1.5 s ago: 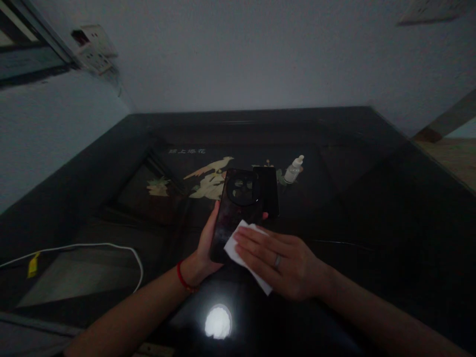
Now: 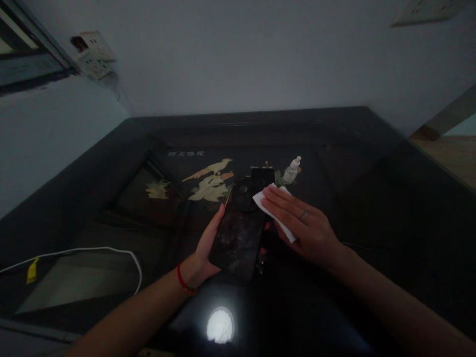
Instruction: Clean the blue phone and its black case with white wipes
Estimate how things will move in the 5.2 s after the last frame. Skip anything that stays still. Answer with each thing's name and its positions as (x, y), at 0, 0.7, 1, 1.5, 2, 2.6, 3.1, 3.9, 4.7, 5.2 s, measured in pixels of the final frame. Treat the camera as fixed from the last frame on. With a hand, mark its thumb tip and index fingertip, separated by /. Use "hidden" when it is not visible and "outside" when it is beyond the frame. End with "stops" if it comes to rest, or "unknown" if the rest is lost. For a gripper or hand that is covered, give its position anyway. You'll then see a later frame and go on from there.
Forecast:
black phone case: (240, 226) (234, 216) (245, 227) (250, 232) (259, 244) (261, 248) (249, 233) (261, 251) (252, 232) (259, 248)
white wipe: (273, 208) (257, 251) (268, 218) (262, 217) (275, 201) (296, 179) (249, 242) (267, 208) (281, 211) (293, 190)
left hand: (227, 205)/(253, 208) (224, 203)/(250, 205) (232, 205)/(253, 201) (234, 208)/(245, 197) (243, 211)/(259, 200) (243, 213)/(269, 212) (232, 207)/(255, 219) (243, 212)/(268, 212) (237, 207)/(265, 209) (245, 215)/(266, 211)
right hand: (276, 225)/(259, 205) (266, 265)/(246, 251) (271, 232)/(257, 214) (269, 235)/(253, 215) (284, 211)/(267, 191) (297, 192)/(284, 170) (255, 254)/(234, 242) (273, 220)/(252, 209) (288, 210)/(271, 192) (296, 195)/(281, 174)

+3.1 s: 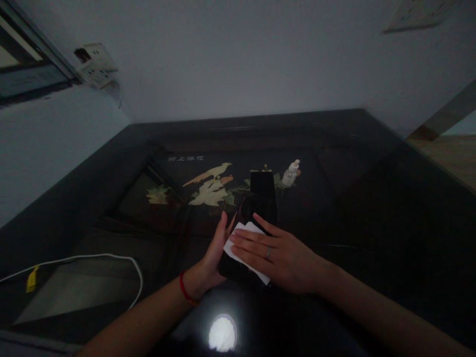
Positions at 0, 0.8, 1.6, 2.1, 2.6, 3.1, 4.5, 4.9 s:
black phone case: (247, 240) (258, 259) (249, 239) (257, 256) (247, 238) (220, 210) (216, 198) (216, 198)
blue phone: (263, 192) (263, 192) (263, 192) (263, 192) (263, 192) (263, 192) (263, 197) (257, 201)
white wipe: (246, 250) (264, 216) (277, 219) (288, 198) (249, 251) (294, 194) (284, 202) (286, 204)
left hand: (230, 214)/(252, 225) (240, 219)/(266, 219) (234, 214)/(262, 215) (242, 222)/(263, 218) (229, 214)/(263, 226) (226, 202)/(233, 205) (256, 188)/(250, 178) (259, 190)/(251, 178)
right hand: (253, 262)/(232, 250) (270, 227)/(249, 216) (284, 218)/(266, 200) (291, 203)/(275, 183) (255, 267)/(228, 262) (300, 184)/(292, 189) (292, 190)/(280, 195) (290, 191)/(278, 194)

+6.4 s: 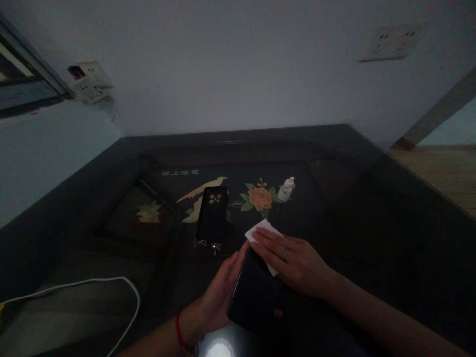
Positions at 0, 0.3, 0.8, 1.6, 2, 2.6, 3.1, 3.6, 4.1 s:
blue phone: (257, 282) (257, 282) (257, 264) (257, 264) (253, 262) (251, 260) (245, 256) (256, 262) (247, 257)
white wipe: (264, 244) (261, 247) (242, 293) (244, 295) (252, 280) (257, 266) (264, 249) (242, 301) (265, 300)
left hand: (239, 250)/(253, 237) (238, 252)/(258, 242) (234, 241)/(252, 231) (233, 243)/(249, 231) (230, 242)/(246, 229) (231, 241)/(244, 227) (228, 239)/(238, 225) (233, 240)/(245, 227) (228, 239)/(243, 224)
right hand: (272, 252)/(253, 239) (270, 256)/(252, 243) (252, 321)/(234, 304) (257, 313)/(239, 301) (263, 296)/(245, 283) (266, 284)/(248, 271) (268, 279)/(253, 261) (255, 329)/(234, 316) (277, 327)/(255, 315)

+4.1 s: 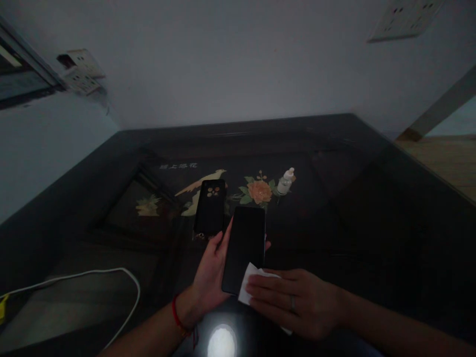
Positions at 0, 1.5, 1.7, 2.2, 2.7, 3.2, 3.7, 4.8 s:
blue phone: (245, 250) (249, 257) (251, 258) (250, 259) (251, 259) (251, 255) (251, 259) (250, 265)
white wipe: (263, 293) (270, 277) (293, 213) (277, 225) (258, 266) (255, 277) (261, 223) (276, 218)
left hand: (225, 233)/(241, 218) (231, 235)/(244, 222) (231, 236)/(244, 222) (232, 237)/(244, 223) (232, 238)/(244, 223) (232, 238)/(244, 223) (232, 238)/(243, 222) (233, 241)/(254, 232)
right hand: (273, 320)/(252, 308) (286, 291)/(262, 279) (295, 228)/(282, 213) (286, 242)/(267, 227) (273, 276)/(251, 265) (270, 289)/(249, 279) (267, 244)/(249, 231) (281, 221)/(263, 214)

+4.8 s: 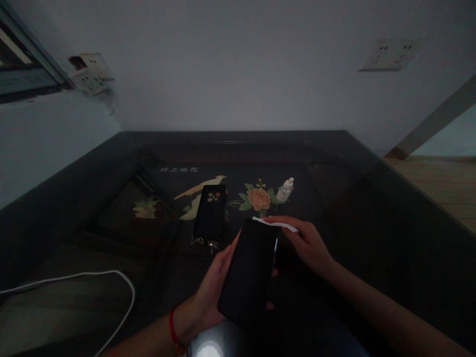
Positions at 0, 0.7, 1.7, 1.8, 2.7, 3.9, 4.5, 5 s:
blue phone: (249, 271) (243, 286) (242, 282) (241, 280) (247, 269) hidden (246, 264) (243, 253)
white wipe: (275, 224) (279, 253) (275, 245) (269, 254) (260, 290) (233, 324) (231, 285) (223, 285)
right hand: (280, 227)/(263, 220) (294, 283)/(274, 257) (285, 272)/(263, 245) (282, 280)/(257, 257) (273, 315)/(246, 304) outside/(213, 341) (235, 304)/(219, 290) (228, 321)/(213, 303)

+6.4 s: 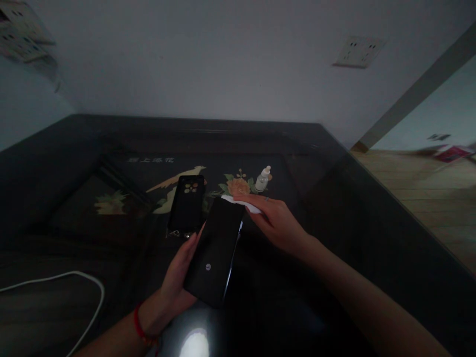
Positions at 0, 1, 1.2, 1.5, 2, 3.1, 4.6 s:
blue phone: (216, 250) (206, 262) (215, 254) (220, 258) (220, 264) (219, 260) (215, 247)
white wipe: (241, 203) (222, 227) (253, 193) (236, 215) (225, 228) (230, 215) (205, 279)
left hand: (202, 234)/(217, 224) (201, 234)/(224, 242) (207, 230)/(235, 230) (202, 232)/(218, 215) (199, 231)/(216, 221) (193, 231)/(213, 213) (185, 223)/(209, 212)
right hand: (251, 209)/(231, 200) (232, 240)/(216, 226) (262, 197)/(250, 190) (244, 219)/(231, 211) (232, 238)/(223, 234) (241, 222)/(220, 210) (205, 298)/(187, 288)

